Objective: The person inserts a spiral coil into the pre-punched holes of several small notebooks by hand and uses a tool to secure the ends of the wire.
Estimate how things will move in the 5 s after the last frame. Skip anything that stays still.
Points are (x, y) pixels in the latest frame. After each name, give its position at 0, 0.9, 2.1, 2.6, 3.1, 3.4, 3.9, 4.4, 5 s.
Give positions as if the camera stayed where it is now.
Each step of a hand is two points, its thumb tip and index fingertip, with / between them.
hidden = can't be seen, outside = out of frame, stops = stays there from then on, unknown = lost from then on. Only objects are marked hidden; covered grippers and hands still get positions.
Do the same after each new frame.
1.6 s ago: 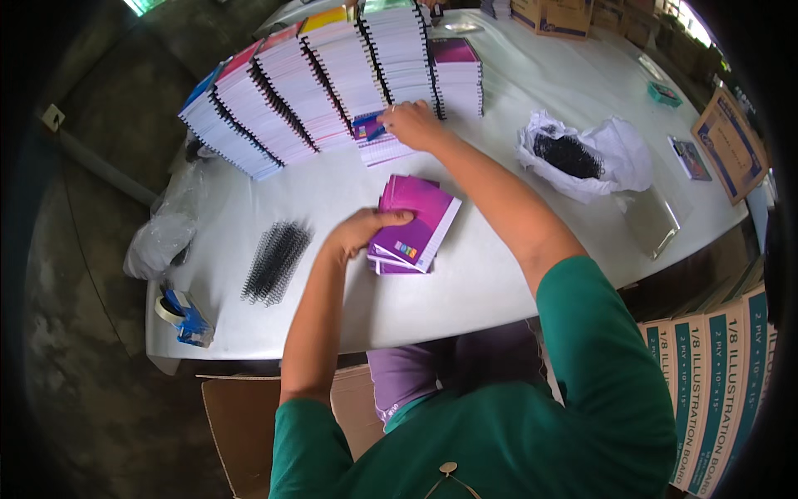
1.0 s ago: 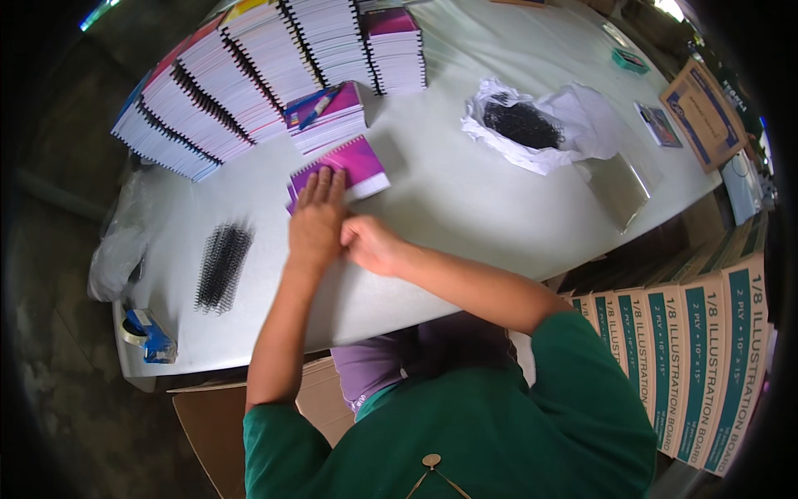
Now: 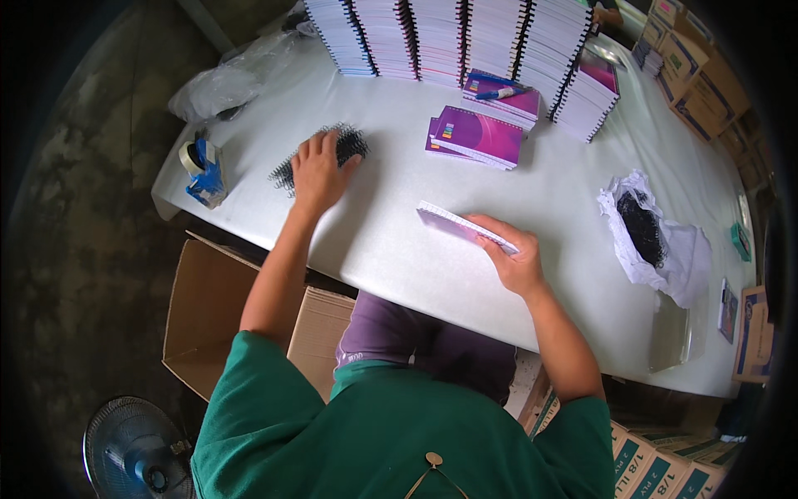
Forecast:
small purple notebook: (464, 228) (468, 229) (429, 287) (417, 297) (422, 284) (423, 263) (447, 253) (529, 221) (532, 225)
small purple notebook: (479, 132) (479, 132) (479, 132) (479, 132) (479, 132) (479, 132) (479, 132) (488, 150) (469, 247)
black spiral coil: (322, 157) (388, 208) (372, 231) (368, 251) (390, 259) (411, 248) (439, 252) (509, 225) (510, 229)
left hand: (355, 161)/(348, 142) (412, 197)/(401, 220) (410, 312)/(383, 233) (425, 323)/(408, 248) (435, 334)/(441, 269) (456, 298)/(474, 272) (481, 279)/(487, 269) (474, 177)/(487, 154) (343, 147)/(334, 138)
right hand: (478, 241)/(475, 208) (476, 234)/(470, 212) (437, 299)/(422, 273) (429, 296)/(421, 268) (424, 292)/(442, 241) (432, 280)/(449, 234) (463, 276)/(474, 229) (541, 255)/(539, 216) (477, 263)/(474, 239)

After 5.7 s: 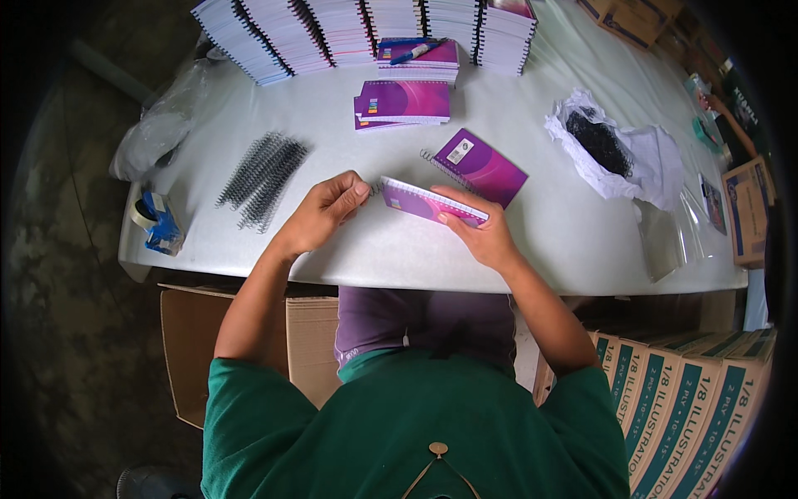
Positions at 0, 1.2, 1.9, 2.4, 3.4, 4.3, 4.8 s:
small purple notebook: (431, 205) (408, 263) (392, 272) (389, 260) (392, 242) (494, 171) (502, 171)
black spiral coil: (342, 203) (339, 228) (335, 242) (357, 236) (369, 236) (501, 149) (512, 150)
left hand: (365, 179)/(363, 209) (400, 310)/(371, 243) (411, 298)/(355, 216) (418, 321)/(393, 245) (422, 262)/(430, 242) (471, 185)/(473, 159) (438, 133)/(435, 110)
right hand: (444, 212)/(436, 187) (417, 265)/(400, 242) (403, 273)/(389, 251) (397, 266)/(389, 236) (403, 252)/(411, 217) (492, 220)/(537, 191) (524, 206)/(545, 184)

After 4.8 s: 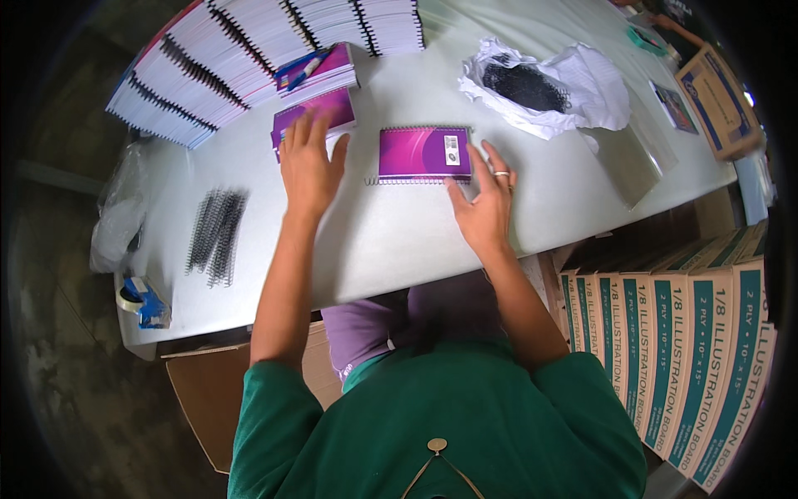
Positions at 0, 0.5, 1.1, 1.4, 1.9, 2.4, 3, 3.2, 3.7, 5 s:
small purple notebook: (317, 115) (386, 220) (367, 218) (366, 221) (364, 225) (361, 253) (354, 287) (354, 282) (336, 292) (406, 149)
black spiral coil: hidden (234, 225) (287, 243) (276, 236) (273, 227) (272, 254) (280, 277) (282, 265) (275, 285) (404, 144)
left hand: (347, 140)/(336, 120) (290, 225)/(277, 207) (295, 225)/(300, 236) (297, 217)/(297, 225) (310, 221)/(310, 203) (367, 307)/(319, 254) (365, 322)/(302, 273) (372, 312)/(304, 264) (368, 283)/(293, 250) (365, 171)/(359, 150)
right hand: (457, 178)/(469, 148) (399, 207)/(380, 192) (378, 222)/(364, 203) (377, 226)/(363, 208) (376, 227)/(362, 209) (370, 257)/(350, 238) (360, 283)/(334, 267) (362, 283)/(333, 268) (347, 287)/(323, 269) (438, 168)/(433, 149)

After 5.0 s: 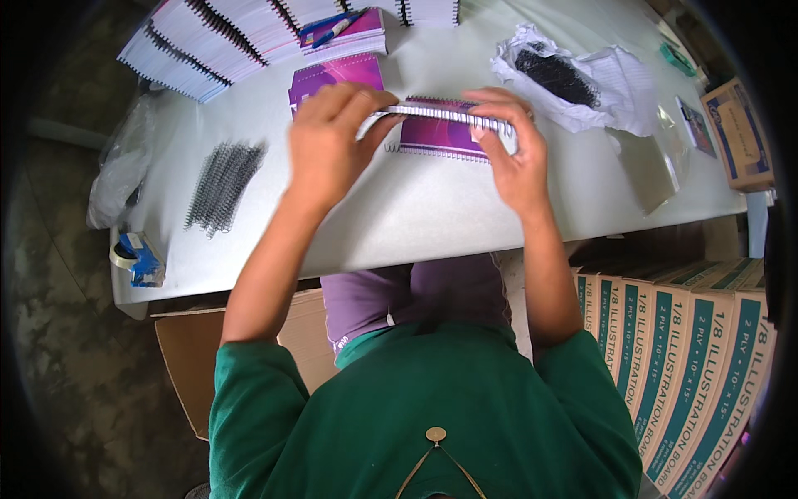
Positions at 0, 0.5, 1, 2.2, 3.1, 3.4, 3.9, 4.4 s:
small purple notebook: (337, 79) (342, 89) (376, 186) (382, 186) (372, 219) (364, 239) (346, 261) (342, 249)
black spiral coil: (439, 114) (440, 145) stops
black spiral coil: hidden hidden (215, 184) (285, 194) (285, 197) (292, 211) (287, 239) (307, 235)
left hand: (394, 135)/(391, 113) (332, 124)/(338, 104) (241, 180)/(228, 174) (318, 172)/(313, 182) (374, 267)/(331, 199) (361, 269)/(310, 215) (359, 282)/(294, 219) (376, 286)/(335, 228)
right hand: (471, 143)/(469, 123) (445, 151)/(429, 128) (395, 188)/(381, 168) (398, 195)/(383, 173) (384, 227)/(365, 204) (378, 243)/(350, 222) (366, 257)/(339, 231) (356, 258)/(341, 207)

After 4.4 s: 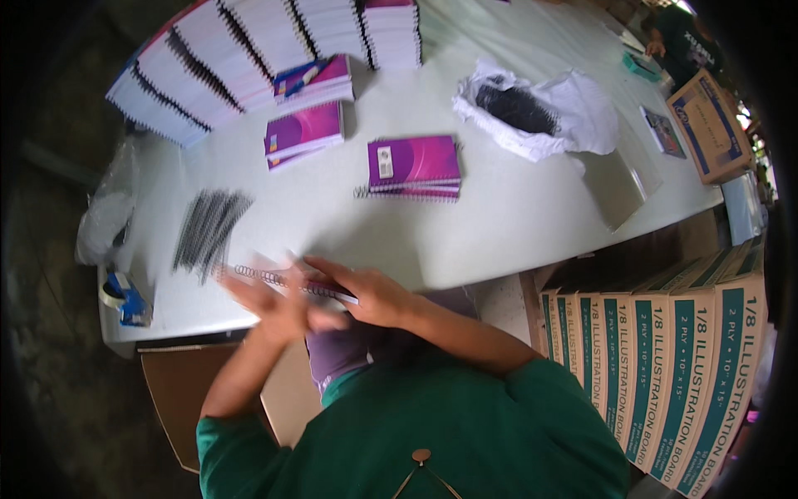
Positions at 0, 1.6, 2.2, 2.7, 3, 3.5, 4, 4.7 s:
small purple notebook: (318, 293) (422, 160) (417, 168) (419, 165) stops
small purple notebook: (304, 127) (304, 127) (304, 127) (304, 127) (304, 127) (311, 140) (350, 229) (356, 221)
black spiral coil: (284, 281) (424, 138) (420, 143) (422, 141) stops
black spiral coil: hidden hidden hidden hidden hidden hidden (205, 227) (269, 238)
left hand: (354, 325)/(311, 273) (432, 195)/(419, 151) (402, 201)/(375, 161) (397, 200)/(374, 168) (398, 197)/(378, 169) (310, 177)/(313, 156) (224, 212)/(213, 206) (288, 216)/(294, 242)
right hand: (332, 300)/(315, 253) (442, 196)/(475, 157) (438, 200)/(470, 160) (445, 198)/(468, 162) (444, 199)/(470, 164) (426, 202)/(431, 173) (362, 222)/(348, 200) (366, 226)/(351, 205)

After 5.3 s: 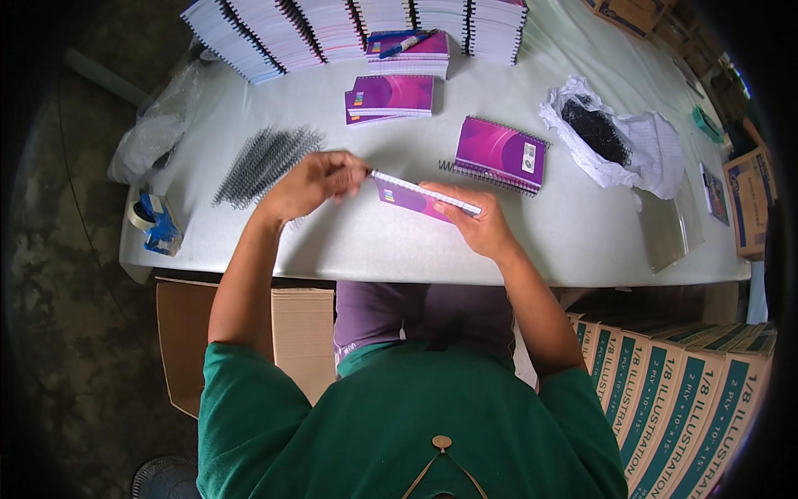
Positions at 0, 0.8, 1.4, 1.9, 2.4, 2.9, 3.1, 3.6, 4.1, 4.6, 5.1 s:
small purple notebook: (425, 198) (399, 255) (404, 256) (395, 250) (387, 228) (506, 147) (507, 144) (500, 157) stops
small purple notebook: (393, 94) (393, 94) (393, 94) (393, 94) (393, 94) (393, 94) (393, 94) (393, 94) (391, 95) (405, 193) (414, 186)
black spiral coil: (329, 187) (333, 219) (350, 225) (349, 224) (373, 219) (513, 146) (502, 165) (493, 180) (488, 173) stops
black spiral coil: hidden hidden hidden hidden hidden hidden hidden hidden hidden (265, 167) (329, 195)
left hand: (363, 165)/(361, 185) (391, 307)/(352, 232) (412, 318)/(384, 247) (406, 313)/(405, 243) (418, 248)/(427, 228) (466, 155)/(463, 131) (479, 171)/(472, 144) (467, 183)/(449, 159) (382, 121)/(383, 102) (286, 161)/(272, 151) (347, 177)/(345, 196)
right hand: (434, 207)/(423, 185) (411, 257)/(391, 236) (404, 260)/(391, 223) (388, 257)/(401, 196) (399, 245)/(412, 182) (538, 176)/(545, 158) (537, 190)/(541, 163) (518, 194)/(543, 166) (508, 191)/(520, 163) (420, 197)/(409, 180) (425, 193)/(414, 169)

